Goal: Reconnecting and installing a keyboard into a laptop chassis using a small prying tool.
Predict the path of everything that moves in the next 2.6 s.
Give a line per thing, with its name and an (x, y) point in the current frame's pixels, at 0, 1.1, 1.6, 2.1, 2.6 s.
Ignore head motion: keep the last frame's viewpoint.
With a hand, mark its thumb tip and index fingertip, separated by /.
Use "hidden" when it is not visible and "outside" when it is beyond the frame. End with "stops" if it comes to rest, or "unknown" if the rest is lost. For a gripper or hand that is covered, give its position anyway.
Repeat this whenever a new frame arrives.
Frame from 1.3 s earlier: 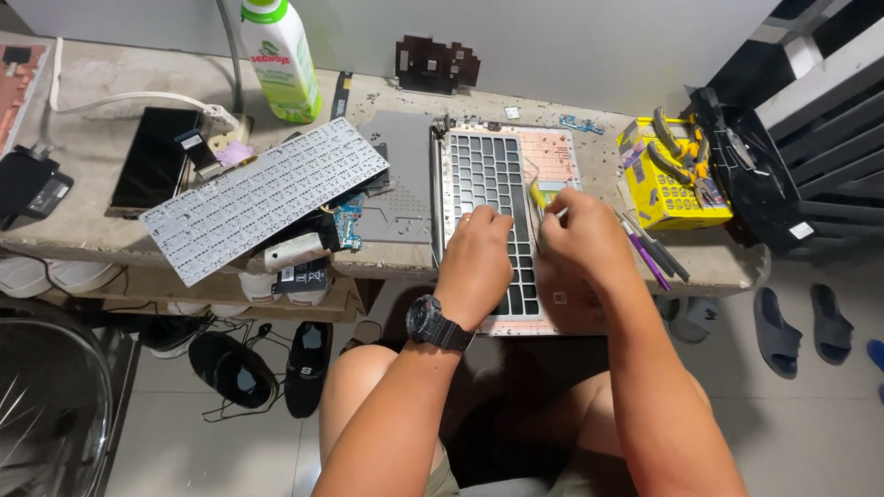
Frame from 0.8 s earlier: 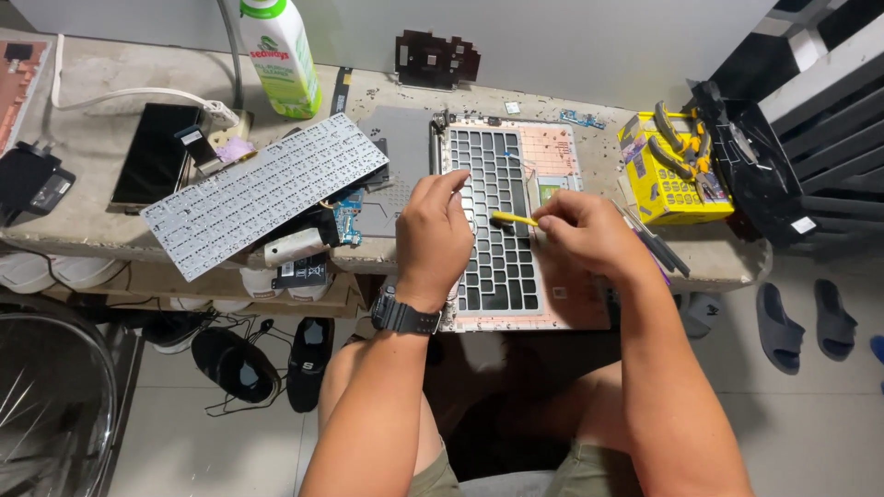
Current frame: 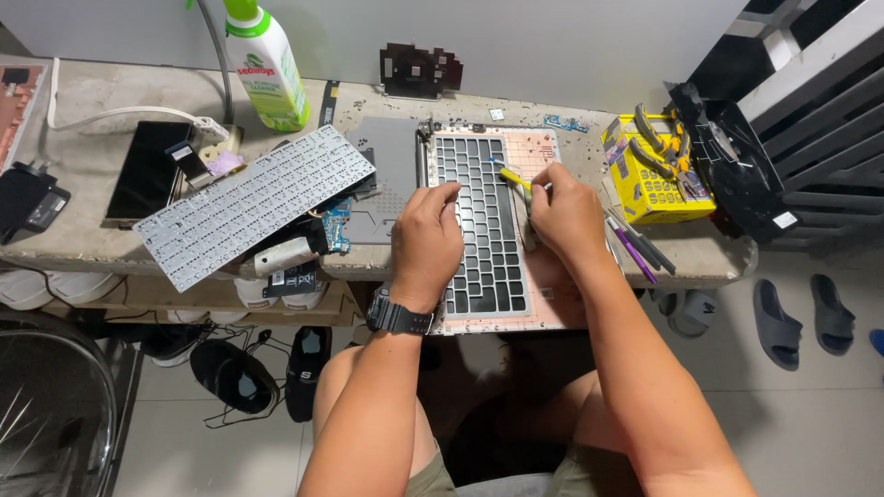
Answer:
small yellow-handled brush tool: (515, 179) (511, 173) (512, 160) (513, 163) (520, 168)
left hand: (444, 205)/(460, 187) (452, 218)/(469, 205) (453, 219)/(468, 208) (452, 218)/(467, 209) (446, 226)/(468, 205)
right hand: (539, 192)/(536, 187) (526, 190)/(528, 191) (529, 175)/(525, 171) (531, 173)/(528, 172) (543, 176)/(536, 180)

